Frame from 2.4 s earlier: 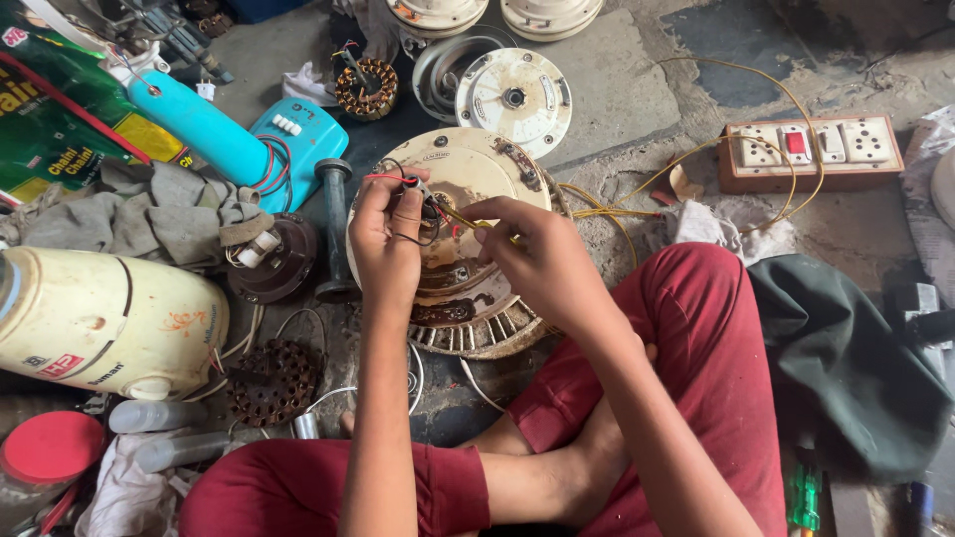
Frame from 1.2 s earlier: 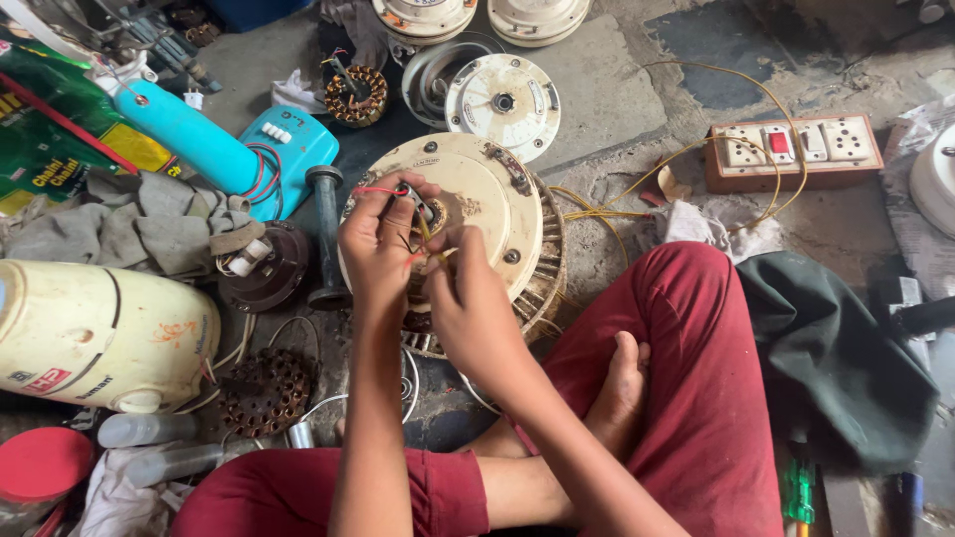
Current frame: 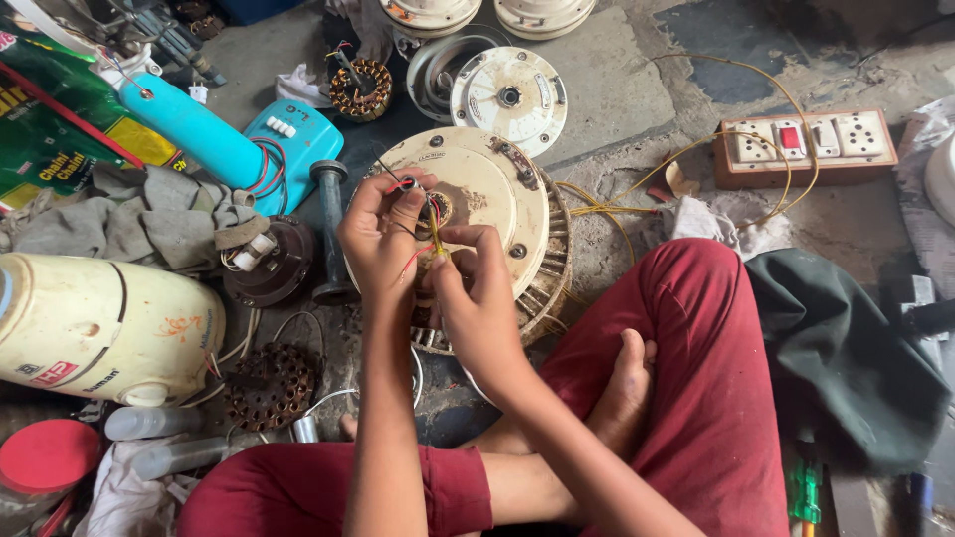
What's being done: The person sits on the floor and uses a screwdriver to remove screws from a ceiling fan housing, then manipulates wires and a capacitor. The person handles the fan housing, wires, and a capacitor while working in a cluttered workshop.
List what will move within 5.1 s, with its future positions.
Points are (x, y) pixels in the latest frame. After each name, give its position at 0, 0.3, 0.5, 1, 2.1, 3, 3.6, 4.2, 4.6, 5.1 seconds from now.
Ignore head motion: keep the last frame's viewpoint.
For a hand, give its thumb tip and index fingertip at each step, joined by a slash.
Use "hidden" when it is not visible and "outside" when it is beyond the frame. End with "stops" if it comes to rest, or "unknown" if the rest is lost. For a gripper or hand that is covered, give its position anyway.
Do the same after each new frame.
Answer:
yellow-handled screwdriver: (437, 245) (428, 243) (450, 226) (590, 201) (485, 222) (449, 232) (447, 236) (496, 216) (700, 227) (683, 239)
red and black fan wires: (400, 179) (403, 180) (399, 182) (399, 179) (401, 178) (419, 226) (423, 239) (446, 185) (439, 191) (471, 206)
left hand: (417, 185)/(414, 174) (418, 188)/(408, 183) (418, 189)/(410, 180) (413, 183)/(418, 172) (417, 181)/(425, 169) (422, 179)/(428, 166) (429, 182)/(423, 172) (431, 183)/(424, 171) (417, 199)/(403, 147) (455, 214)/(458, 205)
right hand: (439, 261)/(446, 239) (419, 246)/(439, 232) (452, 246)/(460, 219) (586, 211)/(597, 191) (488, 238)/(482, 220) (454, 241)/(462, 222) (437, 245)/(452, 223) (518, 217)/(515, 188) (690, 232)/(706, 216) (678, 243)/(696, 223)

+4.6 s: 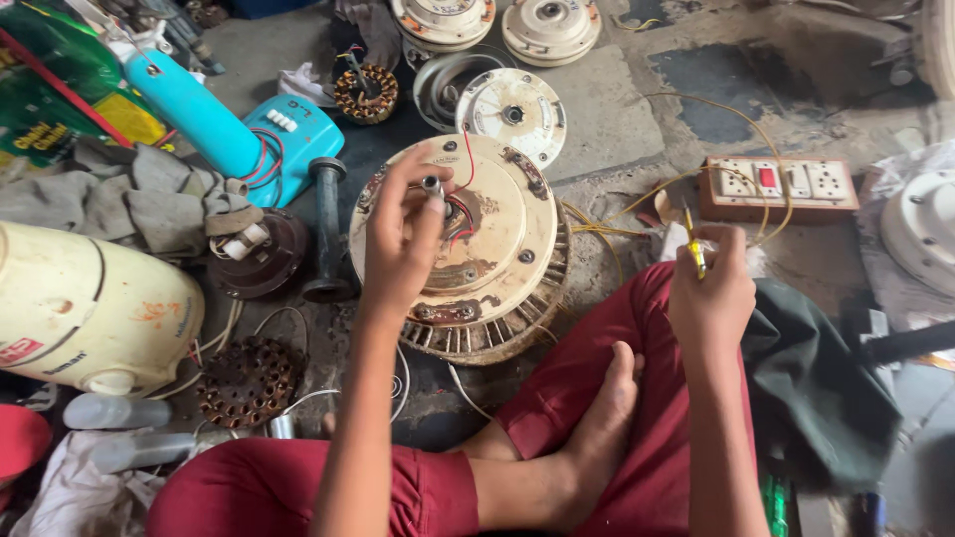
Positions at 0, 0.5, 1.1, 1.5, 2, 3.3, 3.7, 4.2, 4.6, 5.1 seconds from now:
yellow-handled screwdriver: (695, 251) (678, 261) (664, 260) (663, 257) (636, 252) hidden hidden hidden hidden hidden
cream ceiling fan motor housing: (454, 228) (474, 233) (470, 241) (482, 225) (464, 220) (470, 217) (441, 225) stops
red and black fan wires: (464, 194) (488, 211) (502, 219) (479, 216) (455, 212) (386, 159) stops
translucent plastic capacitor clamp: hidden hidden hidden hidden hidden hidden hidden hidden (322, 382) (377, 394)
left hand: (441, 199)/(433, 149) (476, 217)/(479, 209) (479, 220)/(488, 215) (496, 225)/(505, 211) (437, 191)/(443, 160) (464, 167)/(457, 155) (350, 224)/(338, 204) (175, 326)/(195, 319) (248, 311)/(260, 316) (360, 417)/(342, 390)
right hand: (686, 255)/(702, 241) (673, 264)/(691, 247) (657, 265)/(673, 245) (653, 262)/(670, 242) (629, 259)/(646, 235) (578, 285)/(595, 275) (454, 444)/(438, 421) (336, 351)/(315, 336) (346, 403)/(336, 370) (425, 409)/(422, 287)

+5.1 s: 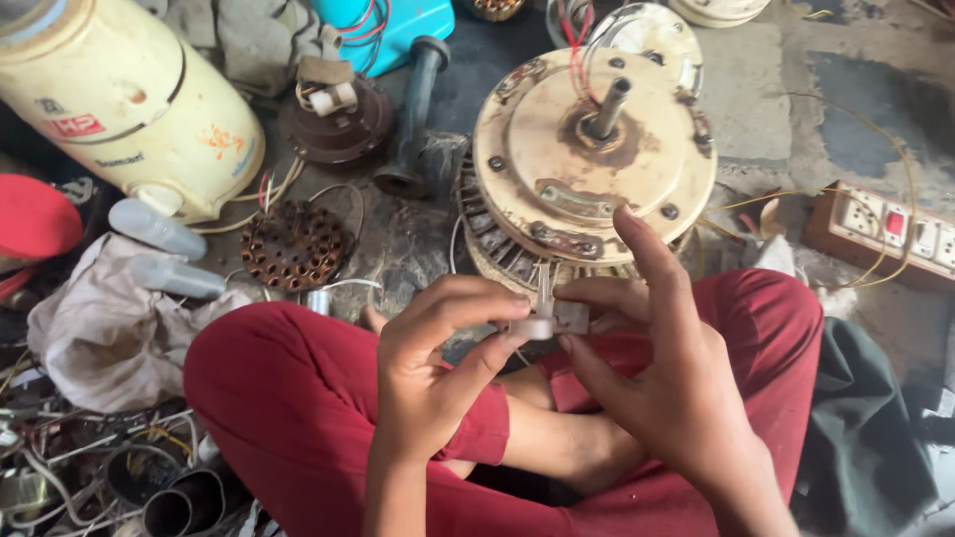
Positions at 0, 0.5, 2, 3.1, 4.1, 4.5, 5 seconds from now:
yellow-handled screwdriver: hidden hidden hidden hidden (765, 211) (813, 248) (725, 189)
translucent plastic capacitor clamp: (543, 319) (588, 318) (614, 123) (628, 124) (642, 124) stops
left hand: (521, 337)/(517, 303) (555, 314)/(552, 292) (614, 149)/(595, 93) (644, 143)/(616, 121) (661, 136)/(625, 118) (656, 137)/(624, 118) (656, 135)/(625, 110)
right hand: (573, 349)/(634, 221) (604, 343)/(693, 261) (643, 135)/(678, 69) (666, 249)/(698, 222) (757, 222)/(814, 197) (809, 258)/(855, 207) (723, 199)/(782, 166)

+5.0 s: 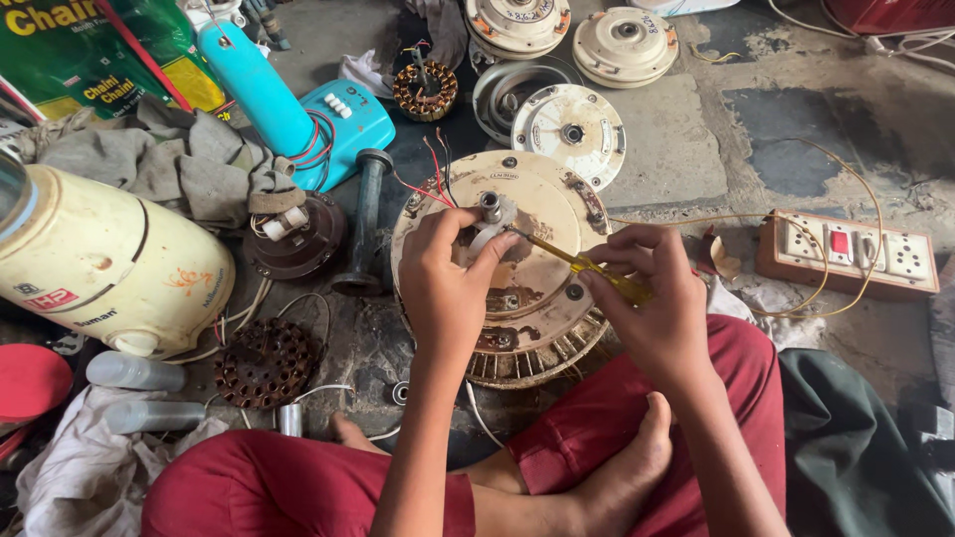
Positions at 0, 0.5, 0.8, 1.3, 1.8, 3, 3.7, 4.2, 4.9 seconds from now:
yellow-handled screwdriver: (586, 268) (584, 264) (580, 275) (578, 265) (573, 268) (569, 272) (563, 283) (544, 277) (565, 283)
translucent plastic capacitor clamp: (491, 227) (494, 231) (490, 232) (488, 229) (492, 243) (488, 268) (470, 258) stops
left hand: (511, 235)/(479, 219) (514, 240)/(479, 225) (512, 240)/(477, 225) (510, 242)/(477, 228) (514, 246)/(475, 232) (521, 267)/(482, 242) (498, 261)/(467, 252) (491, 266)/(458, 262) (487, 265)/(457, 261)
right hand: (589, 276)/(627, 243) (590, 271)/(631, 225) (580, 286)/(617, 239) (574, 279)/(625, 209) (577, 280)/(614, 236) (569, 278)/(592, 239) (562, 301)/(583, 236) (560, 294)/(574, 242) (558, 305)/(576, 237)

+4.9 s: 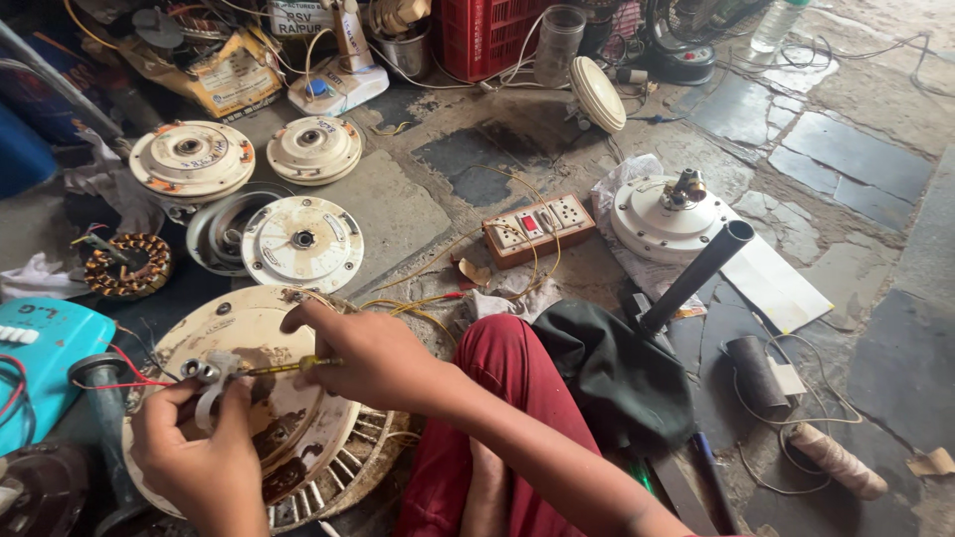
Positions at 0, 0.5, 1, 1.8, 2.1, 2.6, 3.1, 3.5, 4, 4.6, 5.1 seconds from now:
yellow-handled screwdriver: (301, 364) (292, 372) (293, 368) (319, 330) (326, 332) (336, 344) (435, 335) hidden hidden hidden hidden
red and black fan wires: (134, 374) (134, 374) (134, 374) (134, 374) (134, 374) (134, 374) (171, 322) (151, 341) (166, 354) stops
translucent plastic capacitor clamp: (212, 388) (209, 389) (209, 388) (247, 347) (250, 344) (248, 350) (237, 348) stops
left hand: (242, 385)/(207, 398) (236, 386)/(202, 401) (235, 384)/(201, 401) (262, 350)/(223, 357) (260, 348)/(226, 355) (261, 351)/(214, 348) (224, 331)/(228, 324) (200, 339)/(205, 341) (18, 472)/(33, 463) outside outside
right hand: (303, 385)/(292, 324) (301, 368)/(292, 334) (289, 395)/(283, 329) (322, 345)/(318, 306) (327, 350)/(339, 325) (333, 328)/(340, 336) (440, 351)/(435, 312) (409, 360)/(410, 320) (404, 469)/(398, 444) outside outside

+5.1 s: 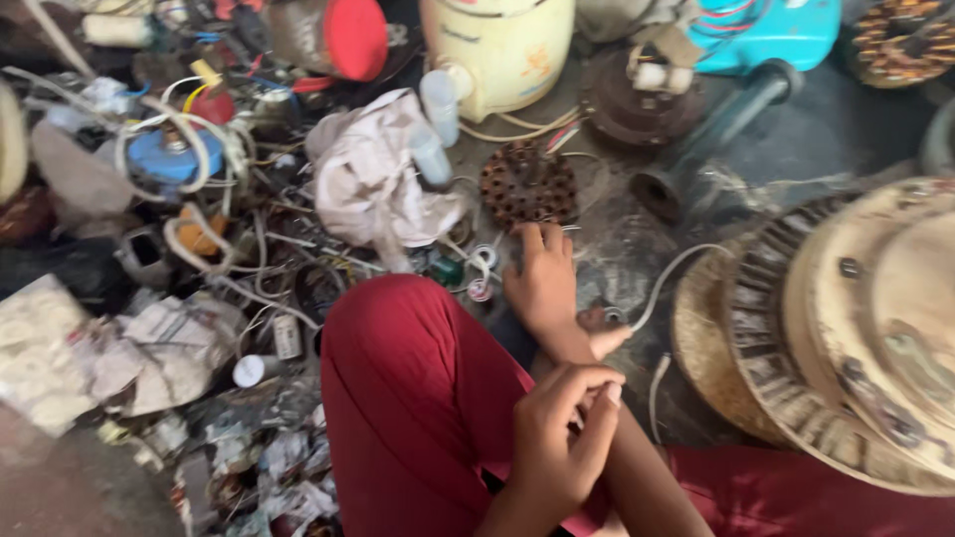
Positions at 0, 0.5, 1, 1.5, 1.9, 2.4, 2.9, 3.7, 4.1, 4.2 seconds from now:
orange-topped capacitor with white leads: (479, 288) (459, 280) (709, 481) outside outside outside outside outside outside outside
left hand: (611, 392)/(615, 379) (602, 378)/(603, 368) (717, 445)/(733, 436) outside outside outside outside outside outside outside
right hand: (515, 273)/(516, 240) (460, 306)/(457, 270) (729, 504)/(773, 436) outside outside outside outside outside outside outside

